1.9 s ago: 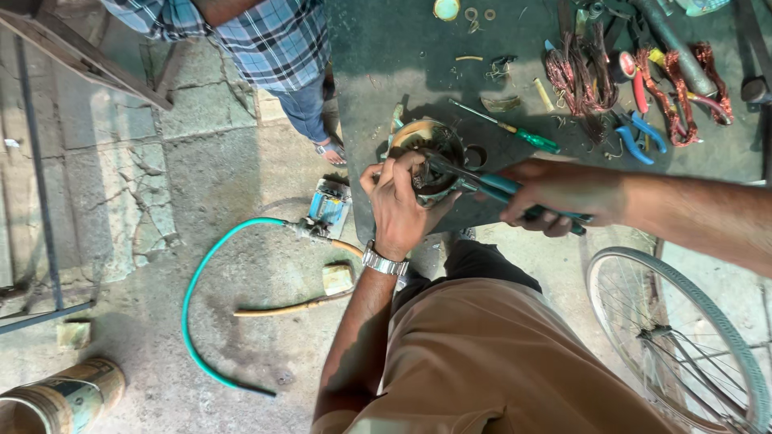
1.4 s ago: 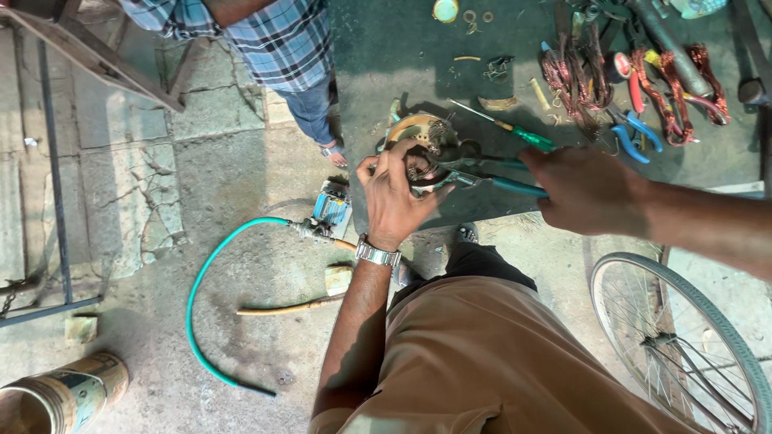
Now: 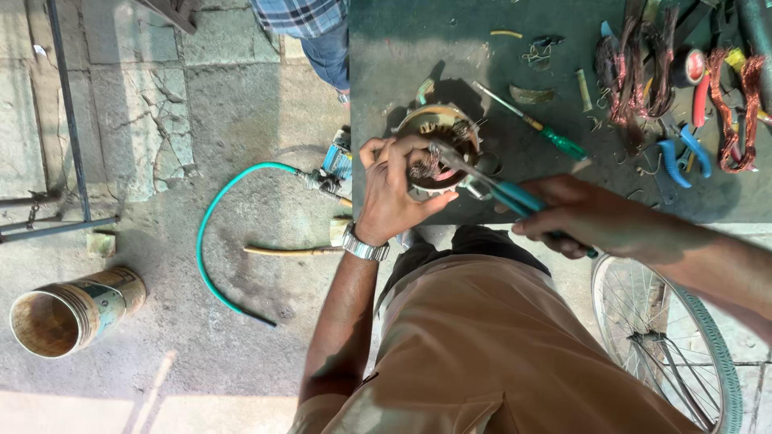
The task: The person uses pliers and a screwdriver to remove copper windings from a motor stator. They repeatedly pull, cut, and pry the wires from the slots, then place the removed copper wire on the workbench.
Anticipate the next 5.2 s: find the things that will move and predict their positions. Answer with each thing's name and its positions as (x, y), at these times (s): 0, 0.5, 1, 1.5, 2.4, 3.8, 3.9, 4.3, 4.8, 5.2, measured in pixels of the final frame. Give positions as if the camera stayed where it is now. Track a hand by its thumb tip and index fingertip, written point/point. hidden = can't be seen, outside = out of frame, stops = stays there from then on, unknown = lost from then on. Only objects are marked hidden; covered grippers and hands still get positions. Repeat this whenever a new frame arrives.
motor stator in finned metal housing: (437, 149) (428, 173) (415, 176) (478, 154) (652, 158) (628, 288) (741, 362) stops
large teal-handled pliers: (501, 190) (504, 186) (500, 184) (503, 195) (483, 221) (458, 259) (459, 258) (458, 241) (459, 228) (452, 214)
left hand: (456, 194)/(420, 139) (454, 188)/(423, 148) (451, 189)/(420, 142) (455, 198)/(424, 148) (454, 192)/(441, 156) (444, 169)/(430, 135) (451, 190)/(445, 176) (451, 224)/(435, 242) (451, 217)/(438, 245) (436, 202)/(435, 233)
right hand: (513, 232)/(508, 215) (577, 210)/(562, 170) (535, 251)/(517, 198) (538, 253)/(517, 204) (488, 230)/(494, 211) (453, 264)/(447, 264) (453, 259)/(444, 266) (456, 260)/(438, 267) (471, 251)/(445, 275) (467, 240)/(439, 262)

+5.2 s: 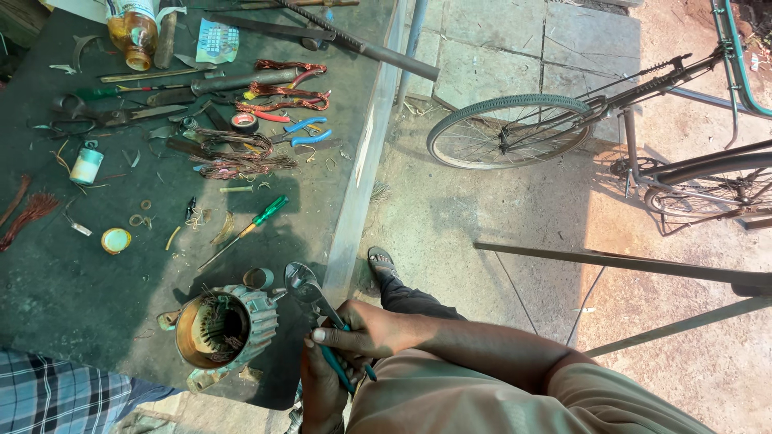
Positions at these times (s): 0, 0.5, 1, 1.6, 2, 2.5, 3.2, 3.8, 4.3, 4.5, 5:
motor stator in finned metal housing: (224, 329) (224, 329) (224, 329) (224, 329) (224, 329) (224, 329) (224, 329) (224, 329) (83, 429) (93, 432) (108, 420)
large teal-handled pliers: (323, 319) (303, 318) (258, 322) (256, 262) (265, 211) hidden hidden (268, 261) stops
green-handled screwdriver: (247, 230) (247, 230) (247, 230) (247, 230) (247, 230) (247, 230) (247, 230) (250, 227) (245, 210) (230, 258) (237, 294)
left hand: (304, 335)/(341, 337) (296, 336)/(322, 325) (256, 351)/(310, 335) (258, 339)/(309, 346) (243, 347)/(239, 345) (185, 380)/(174, 379) (178, 366)/(187, 356) (202, 353)/(181, 357) (259, 325)/(190, 344) (251, 328)/(190, 343) (253, 325)/(210, 336)
right hand: (319, 335)/(344, 359) (315, 329)/(316, 342) (253, 321)/(290, 328) (272, 267)/(291, 274) (277, 204)/(261, 209) (241, 302)/(179, 284) (218, 329)/(159, 321) (274, 219)/(253, 209) (252, 191)/(240, 176) (255, 219)/(243, 187) (262, 275)/(240, 253)

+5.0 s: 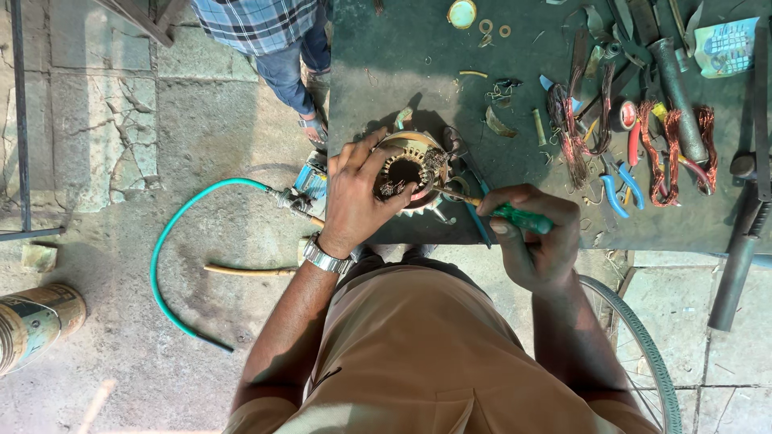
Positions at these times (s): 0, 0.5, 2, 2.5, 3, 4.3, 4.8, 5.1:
green-handled screwdriver: (479, 204) (506, 224) (476, 187) (498, 185) (516, 206) (418, 196) (458, 177) (576, 179)
left hand: (411, 188)/(397, 151) (415, 201)/(398, 150) (414, 207)/(399, 141) (417, 208)/(401, 142) (411, 208)/(394, 148) (405, 201)/(386, 132) (401, 204)/(389, 138) (400, 200)/(397, 185)
right hand: (496, 219)/(526, 200) (545, 256)/(567, 243) (497, 191)/(516, 179) (533, 198)/(546, 183) (561, 229)/(579, 214) (402, 198)/(410, 183) (465, 175)/(474, 154) (566, 207)/(563, 197)

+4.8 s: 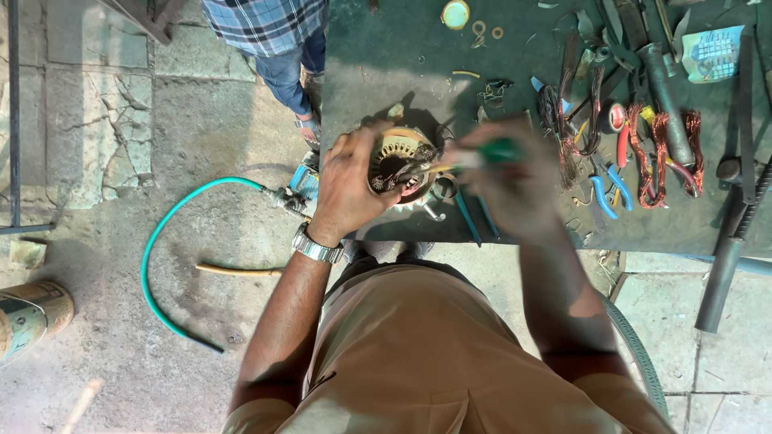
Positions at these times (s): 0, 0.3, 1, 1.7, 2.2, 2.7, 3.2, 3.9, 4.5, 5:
motor stator in finned metal housing: (402, 166) (401, 164) (401, 163) (395, 160) (395, 160) (395, 160) (395, 160) (379, 171) (367, 162) (375, 178)
large teal-handled pliers: (468, 203) (468, 203) (470, 173) (503, 213) (420, 214) (376, 187) (319, 168) (407, 232) (393, 247) (407, 252)
green-handled screwdriver: (458, 160) (572, 164) (505, 137) stops
left hand: (399, 193)/(388, 125) (398, 189)/(395, 173) (411, 192)/(397, 152) (476, 267)/(493, 216) (472, 232)/(490, 238) (459, 221)/(485, 234) (439, 284)/(421, 215) (449, 225)/(412, 167) (432, 218)/(400, 156) (431, 202)/(412, 171)
right hand: (466, 158)/(475, 138) (562, 192)/(559, 182) (460, 212)/(476, 172) (546, 254)/(533, 229) (475, 208)/(488, 198) (435, 153)/(452, 155) (454, 193)/(448, 187) (441, 270)/(486, 162) (419, 279)/(443, 150) (472, 201)/(449, 212)

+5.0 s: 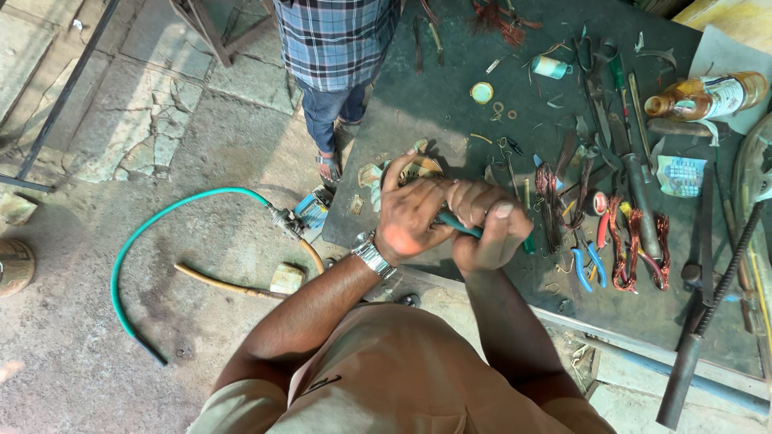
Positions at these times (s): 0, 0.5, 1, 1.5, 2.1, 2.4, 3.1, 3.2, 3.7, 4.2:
motor stator in finned metal housing: (414, 190) (404, 182) (390, 189) (389, 191) (391, 185) (399, 182) (441, 186) (441, 186) (447, 191) (442, 196)
large teal-handled pliers: (456, 222) (433, 229) (429, 238) (439, 232) (455, 262) (464, 295) (496, 215) (500, 208) (485, 191) (485, 191)
left hand: (457, 221)/(450, 187) (400, 164)/(390, 137) (403, 151)/(404, 134) (407, 163)/(406, 133) (411, 160)/(414, 135) (414, 164)/(420, 136) (438, 165)/(433, 142) (441, 163)/(433, 144) (446, 239)/(450, 161) (432, 239)/(440, 198)
right hand: (506, 206)/(481, 218) (463, 295)/(453, 285) (433, 270)/(432, 227) (450, 258)/(432, 227) (464, 308)/(448, 276) (480, 329)/(472, 283) (490, 237)/(510, 202) (480, 220)/(506, 187) (441, 213)/(460, 154) (428, 211)/(459, 167)

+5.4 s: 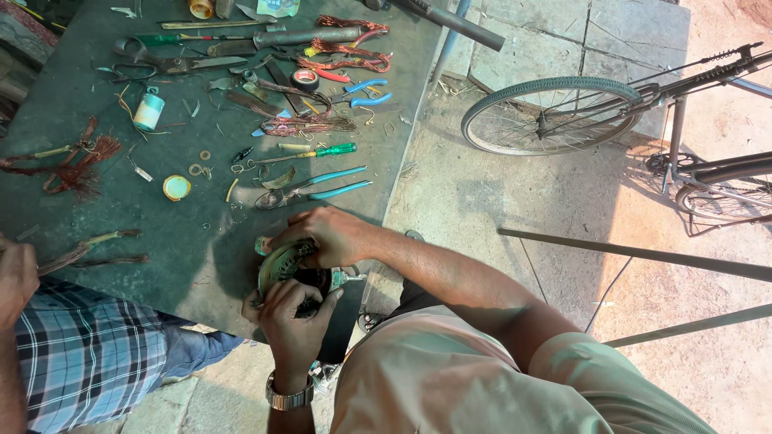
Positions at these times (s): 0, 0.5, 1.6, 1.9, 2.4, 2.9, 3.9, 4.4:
motor stator in finned metal housing: (296, 276) (285, 271) (296, 284) (297, 274) (299, 301) (297, 289) (302, 274) (295, 281)
green-handled screwdriver: (308, 154) (308, 154) (315, 114) (347, 191) (319, 243) (342, 259) (373, 233) (343, 247)
left hand: (338, 291)/(316, 302) (336, 287)/(308, 274) (347, 291)/(321, 293) (349, 263)/(320, 269) (252, 283)/(227, 293) (271, 251)/(237, 259) (275, 238)/(238, 250) (269, 245)/(236, 250)
right hand: (311, 267)/(267, 249) (311, 250)/(288, 214) (320, 96)/(316, 76) (379, 149)/(349, 126) (320, 256)/(294, 239) (339, 262)/(333, 266) (429, 233)/(438, 215) (348, 255)/(353, 252)

